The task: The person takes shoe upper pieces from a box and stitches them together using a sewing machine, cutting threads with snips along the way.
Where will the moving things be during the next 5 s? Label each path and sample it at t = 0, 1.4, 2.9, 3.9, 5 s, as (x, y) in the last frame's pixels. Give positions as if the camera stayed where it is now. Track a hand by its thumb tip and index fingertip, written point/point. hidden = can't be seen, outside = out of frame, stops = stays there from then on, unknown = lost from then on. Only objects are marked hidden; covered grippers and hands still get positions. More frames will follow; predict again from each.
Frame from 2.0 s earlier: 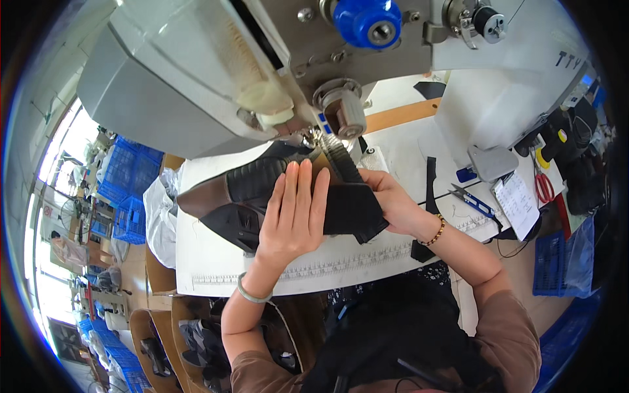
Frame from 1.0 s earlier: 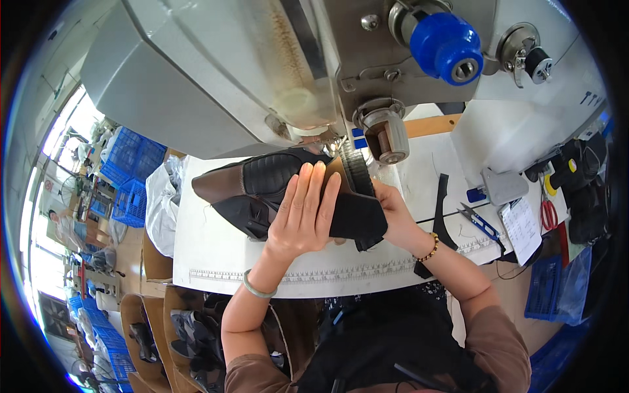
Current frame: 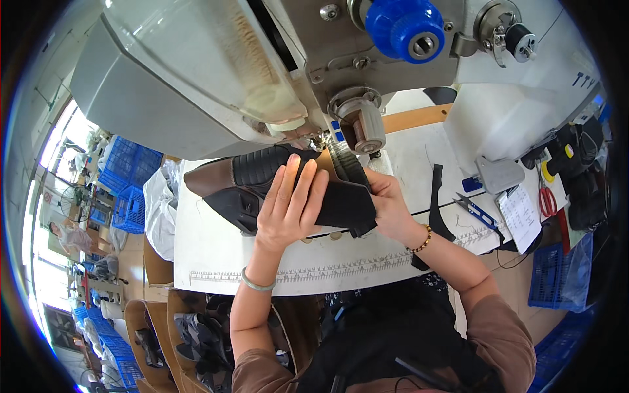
black and brown leather shoe upper: (265, 192) (266, 184) (267, 177) (283, 173) (317, 176)
left hand: (314, 185)/(320, 171) (313, 197)/(318, 165) (304, 196)/(330, 168) (325, 191)/(337, 174) (320, 181)/(322, 169)
right hand: (347, 191)/(333, 178) (350, 193)/(339, 175) (340, 202)/(331, 176) (356, 90)/(353, 114) (370, 114)/(364, 129)

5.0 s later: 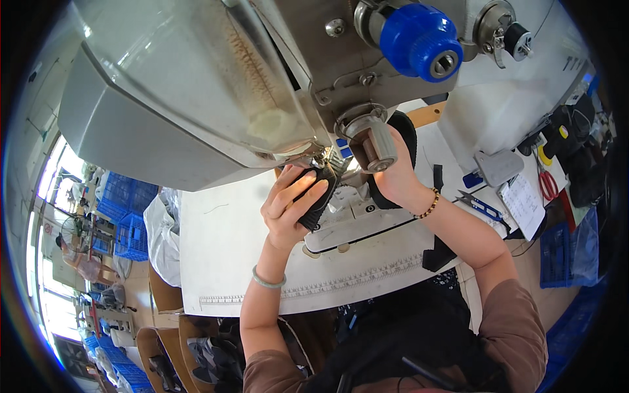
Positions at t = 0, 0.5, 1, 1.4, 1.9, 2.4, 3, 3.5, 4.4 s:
black and brown leather shoe upper: (319, 192) (313, 192) (310, 189) (313, 187) (306, 178) (277, 230) (255, 218) stops
left hand: (323, 195)/(324, 183) (323, 186)/(318, 174) (321, 182)/(311, 171) (316, 181)/(317, 172) (294, 174)/(290, 159) (258, 220)/(291, 188) (301, 206)/(317, 188) (303, 205)/(317, 188) (302, 201)/(313, 188)
right hand: (367, 124)/(362, 139) (366, 122)/(369, 134) (359, 103)/(363, 129) (354, 100)/(352, 112) (348, 78)/(335, 89) (354, 97)/(350, 114) (335, 202)/(333, 213) (334, 189)/(334, 212) (340, 207)/(331, 195)

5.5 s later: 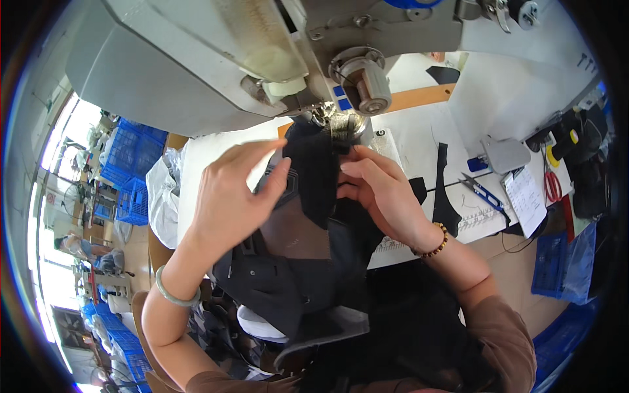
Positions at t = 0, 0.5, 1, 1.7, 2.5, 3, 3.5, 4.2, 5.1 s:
black and brown leather shoe upper: (300, 241) (301, 240) (302, 236) (308, 246) (315, 244) (311, 237) (307, 233) (317, 243) (311, 226)
left hand: (294, 172)/(283, 146) (323, 171)/(306, 129) (320, 168)/(294, 130) (335, 195)/(293, 122) (327, 196)/(302, 129) (327, 183)/(297, 125) (324, 171)/(289, 127) (331, 198)/(286, 131) (325, 178)/(287, 128)
right hand: (348, 159)/(334, 161) (331, 150)/(338, 166) (334, 148)/(345, 168) (348, 174)/(349, 190) (342, 189)/(353, 201) (340, 181)/(356, 192) (341, 166)/(349, 179) (340, 174)/(348, 183) (334, 157)/(346, 167)

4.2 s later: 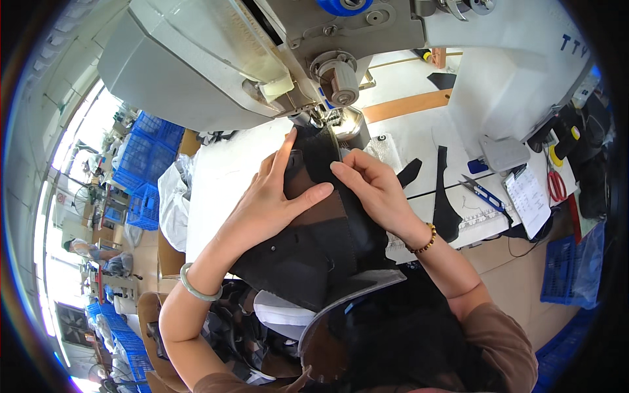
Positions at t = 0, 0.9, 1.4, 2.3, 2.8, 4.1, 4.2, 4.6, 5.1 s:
black and brown leather shoe upper: (314, 236) (309, 219) (300, 214) (314, 220) (327, 213) (314, 230) (303, 227) (341, 230) (377, 212)
left hand: (327, 192)/(288, 132) (321, 174)/(290, 130) (316, 156)/(291, 134) (276, 244)/(309, 178) (317, 250)/(326, 199) (279, 238)/(284, 190) (267, 223)/(276, 182) (314, 236)/(312, 208) (356, 225)/(347, 191)
right hand: (337, 170)/(345, 180) (330, 155)/(342, 164) (326, 142)/(339, 154) (352, 159)/(360, 170) (360, 135)/(371, 150) (358, 145)/(367, 154) (348, 127)/(360, 137) (352, 126)/(373, 136) (352, 103)/(364, 112)

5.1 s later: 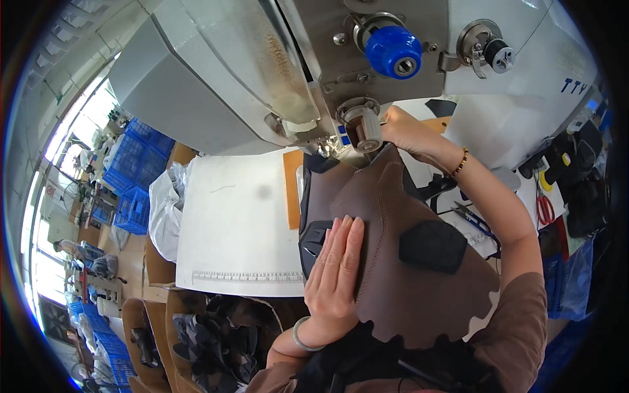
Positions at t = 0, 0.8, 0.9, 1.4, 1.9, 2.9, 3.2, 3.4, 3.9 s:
black and brown leather shoe upper: (378, 241) (374, 244) (368, 241) (347, 247) (329, 246) (296, 241) (290, 240) (284, 235) (281, 239)
left hand: (359, 253)/(353, 222) (335, 253)/(339, 214) (333, 250)/(336, 212) (316, 245)/(321, 211) (304, 242)/(309, 207) (284, 229)/(284, 191) (280, 224)/(284, 185) (275, 220)/(283, 182) (280, 218)/(281, 182)
right hand: (359, 135)/(369, 143) (359, 140)/(360, 139) (359, 139)/(360, 140) (352, 147)/(367, 149) (352, 145)/(368, 148) (353, 147)/(369, 156) (355, 145)/(371, 156) (356, 144)/(372, 157) (358, 149)/(371, 161)

